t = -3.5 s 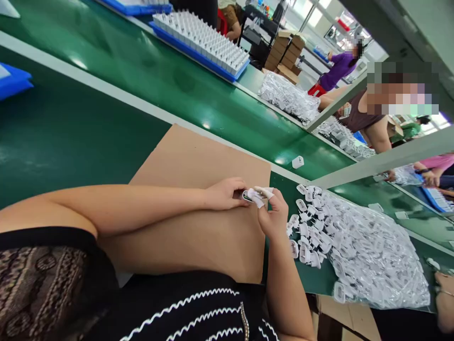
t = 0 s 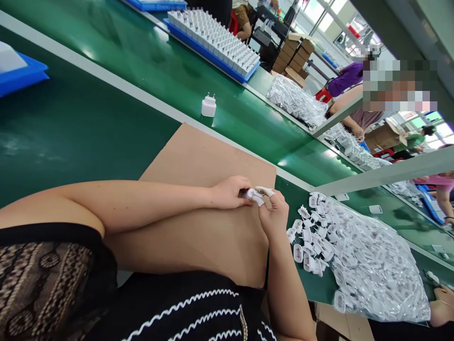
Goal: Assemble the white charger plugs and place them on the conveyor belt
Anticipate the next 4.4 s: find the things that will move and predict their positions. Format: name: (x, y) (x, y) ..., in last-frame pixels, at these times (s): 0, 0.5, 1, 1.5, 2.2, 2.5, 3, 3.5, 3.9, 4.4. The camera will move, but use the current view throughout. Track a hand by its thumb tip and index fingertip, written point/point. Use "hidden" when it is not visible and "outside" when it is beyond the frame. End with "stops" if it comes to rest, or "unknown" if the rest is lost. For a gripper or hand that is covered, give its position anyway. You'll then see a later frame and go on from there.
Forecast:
white charger body: (248, 194) (263, 201) (322, 196) (339, 196) (373, 195) stops
white charger body: hidden hidden hidden hidden (345, 197) (345, 197) (313, 179) (270, 203) (256, 197) (256, 198)
white two-pin plug cap: (255, 196) (269, 201) (353, 205) (370, 202) (401, 196) stops
white two-pin plug cap: hidden hidden hidden (300, 203) (262, 198) (261, 200) (287, 193) (276, 196) (259, 199) (259, 199)
left hand: (254, 203)/(251, 198) (255, 204)/(251, 198) (263, 175)/(262, 168) unknown
right hand: (262, 199)/(257, 189) (260, 204)/(254, 192) (288, 198)/(298, 191) (299, 208)/(303, 201) (266, 201)/(264, 193) (263, 205)/(262, 191) (279, 196)/(281, 187) (277, 197)/(278, 188) (268, 208)/(258, 193) (269, 207)/(257, 195)

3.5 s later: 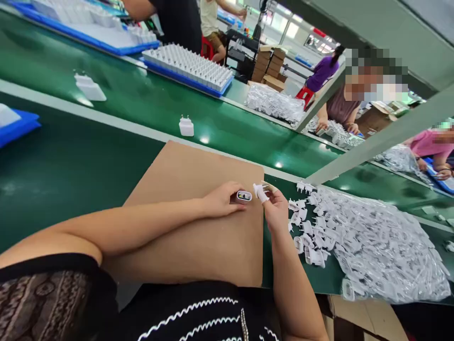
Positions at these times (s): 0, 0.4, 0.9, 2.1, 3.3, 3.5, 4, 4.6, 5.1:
white charger body: (244, 196) (229, 192) (229, 192) (255, 207) (247, 205) (247, 206) (254, 192) (249, 192) (251, 200)
white two-pin plug cap: (259, 191) (239, 195) (240, 196) (240, 200) (240, 200) (242, 201) (256, 191) (256, 194) (251, 214)
left hand: (247, 208)/(249, 195) (245, 205)/(242, 201) (246, 204)/(243, 200) (243, 210)/(240, 202) (240, 207)/(238, 203) (240, 207)/(239, 203) (250, 199)/(251, 191) (250, 199)/(257, 188) (241, 205)/(261, 189)
right hand: (259, 192)/(260, 184) (254, 205)/(241, 191) (255, 203)/(242, 194) (244, 206)/(242, 202) (239, 206)/(240, 202) (240, 206)/(243, 202) (254, 194)/(254, 189) (256, 197)/(258, 188) (247, 210)/(259, 200)

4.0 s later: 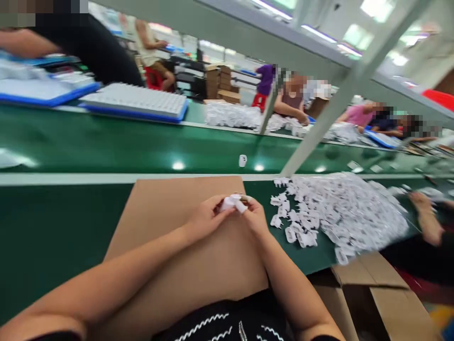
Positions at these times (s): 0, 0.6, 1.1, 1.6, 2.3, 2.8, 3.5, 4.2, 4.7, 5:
white charger body: (227, 204) (223, 206) (225, 213) (230, 204) (159, 185) (70, 161) stops
white charger body: (243, 161) (243, 161) (243, 161) (243, 161) (243, 161) (229, 200) (233, 209) stops
white two-pin plug cap: (233, 201) (230, 204) (227, 224) (232, 203) (158, 182) (61, 154) stops
white two-pin plug cap: hidden hidden hidden hidden (265, 189) (254, 198) (233, 208) stops
left hand: (230, 210)/(230, 202) (229, 211)/(233, 198) (220, 219)/(232, 199) (230, 209)/(234, 197) (197, 159)/(182, 151) (228, 204)/(230, 199) (231, 214)/(227, 213) (230, 215)/(226, 213) (230, 214)/(227, 213) (231, 212)/(230, 206)
right hand: (232, 204)/(232, 199) (233, 207)/(234, 198) (228, 222)/(236, 208) (234, 208)/(238, 197) (264, 192)/(268, 184) (250, 195)/(254, 190) (235, 209)/(224, 204) (237, 205)/(225, 202) (236, 209)/(226, 207) (246, 193)/(246, 180)

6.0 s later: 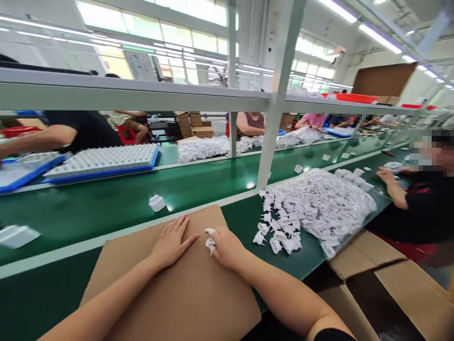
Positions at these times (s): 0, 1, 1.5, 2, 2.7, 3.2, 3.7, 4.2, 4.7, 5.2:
white charger body: hidden (222, 183) (222, 183) (222, 183) (222, 183) (215, 186) (173, 251) (165, 255) (163, 257) (170, 239)
white two-pin plug cap: (211, 244) (186, 247) (181, 253) (179, 254) (210, 239) (214, 226) (176, 242) (165, 253) (164, 254) (176, 234)
left hand: (196, 233)/(189, 218) (211, 204)/(211, 201) (209, 201)/(207, 203) (208, 201)/(206, 203) (221, 191)/(215, 186) (223, 189)/(221, 189) (209, 250)/(211, 240) (211, 248)/(210, 246) (211, 248)/(210, 246) (207, 232)/(205, 229)
right hand: (214, 247)/(207, 237) (224, 240)/(218, 235) (224, 239)/(218, 234) (223, 239)/(217, 236) (225, 244)/(216, 244) (220, 229)/(218, 225) (215, 229)/(213, 225) (214, 239)/(202, 239) (218, 238)/(205, 242) (230, 218)/(230, 205)

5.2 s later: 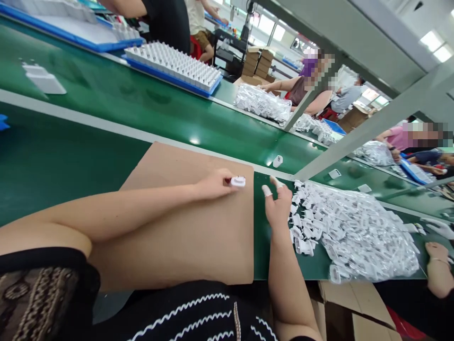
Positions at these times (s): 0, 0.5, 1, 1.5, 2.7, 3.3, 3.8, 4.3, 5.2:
white charger body: (237, 182) (237, 143) (152, 115) stops
white charger body: (277, 161) (277, 161) (269, 159) (241, 192) (223, 192) (247, 172) (246, 164) (263, 179) (262, 173)
white two-pin plug cap: (240, 180) (238, 139) (150, 106) stops
white two-pin plug cap: hidden (297, 202) (304, 196) (279, 192) (206, 182) (252, 169) (251, 157) (271, 178) (269, 172)
left hand: (240, 188)/(238, 183) (234, 147)/(225, 130) (261, 161)/(267, 158) (240, 197)/(241, 193) (239, 202)/(235, 200) (244, 180)/(242, 173) (247, 174)/(246, 168) (252, 189)/(249, 185) (250, 183)/(250, 185)
right hand: (265, 190)/(271, 178) (277, 202)/(275, 196) (265, 191)/(269, 188) (262, 191)/(260, 186) (243, 198)/(233, 190) (258, 180)/(264, 169) (267, 182)/(262, 176) (253, 186)/(249, 185) (255, 187)/(253, 181)

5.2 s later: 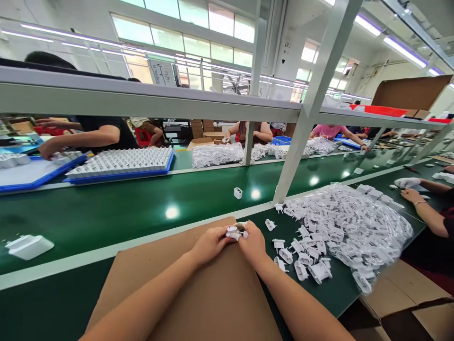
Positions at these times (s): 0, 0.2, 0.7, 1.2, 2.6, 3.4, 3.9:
white charger body: (231, 232) (221, 229) (216, 257) (182, 272) (89, 245) stops
white charger body: (238, 193) (238, 193) (238, 193) (238, 193) (197, 199) (213, 252) (199, 215)
white two-pin plug cap: (233, 230) (225, 227) (219, 255) (181, 272) (85, 238) stops
white two-pin plug cap: hidden hidden hidden hidden (241, 229) (221, 247) (202, 210)
left hand: (233, 236)/(235, 237) (219, 235)/(223, 228) (222, 256)/(226, 250) (225, 258)/(223, 252) (205, 202)/(202, 197) (226, 254)/(222, 250) (207, 219)/(204, 215)
right hand: (240, 236)/(236, 231) (240, 228)/(240, 223) (223, 248)/(219, 240) (234, 249)/(226, 250) (237, 227)/(238, 224) (231, 245)/(220, 248) (248, 223)/(252, 209)

